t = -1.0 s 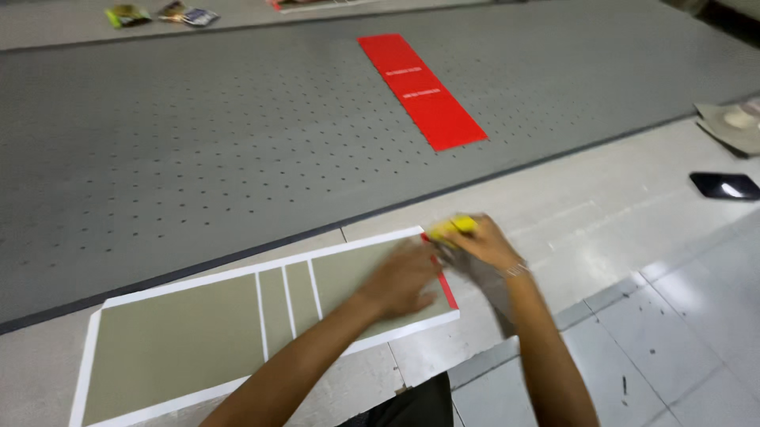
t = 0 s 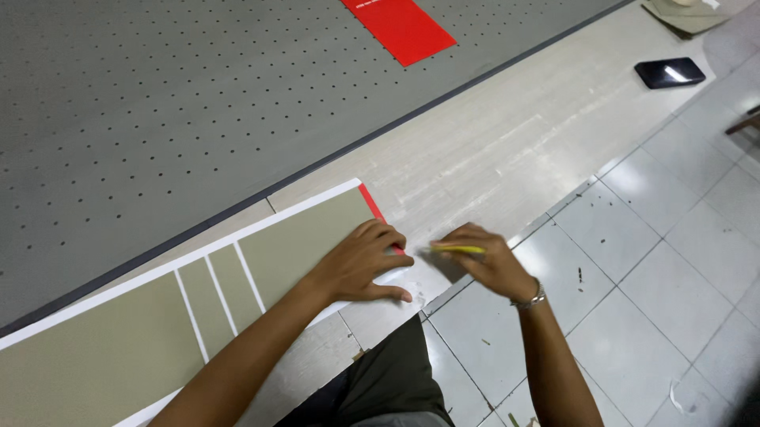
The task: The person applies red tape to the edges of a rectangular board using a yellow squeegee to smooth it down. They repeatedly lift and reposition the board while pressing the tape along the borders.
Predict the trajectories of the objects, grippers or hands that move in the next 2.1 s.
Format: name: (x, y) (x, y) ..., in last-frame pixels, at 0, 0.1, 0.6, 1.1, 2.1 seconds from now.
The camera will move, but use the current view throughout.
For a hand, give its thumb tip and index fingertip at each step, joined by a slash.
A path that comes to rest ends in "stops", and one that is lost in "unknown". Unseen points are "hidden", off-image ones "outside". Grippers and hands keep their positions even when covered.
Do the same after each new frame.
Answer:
olive rectangular board with white and red edges: (209, 308) (209, 308) (209, 308) (212, 300) (203, 335)
yellow-handled squeegee: (454, 255) (440, 268) (440, 276) (456, 294) (376, 292)
left hand: (410, 300)/(408, 265) (410, 304)/(409, 266) (405, 313)/(405, 271) (384, 277)/(385, 230) (172, 343)/(156, 315)
right hand: (447, 257)/(432, 247) (444, 264)/(423, 257) (433, 269)/(417, 262) (436, 300)/(425, 291) (372, 296)/(350, 286)

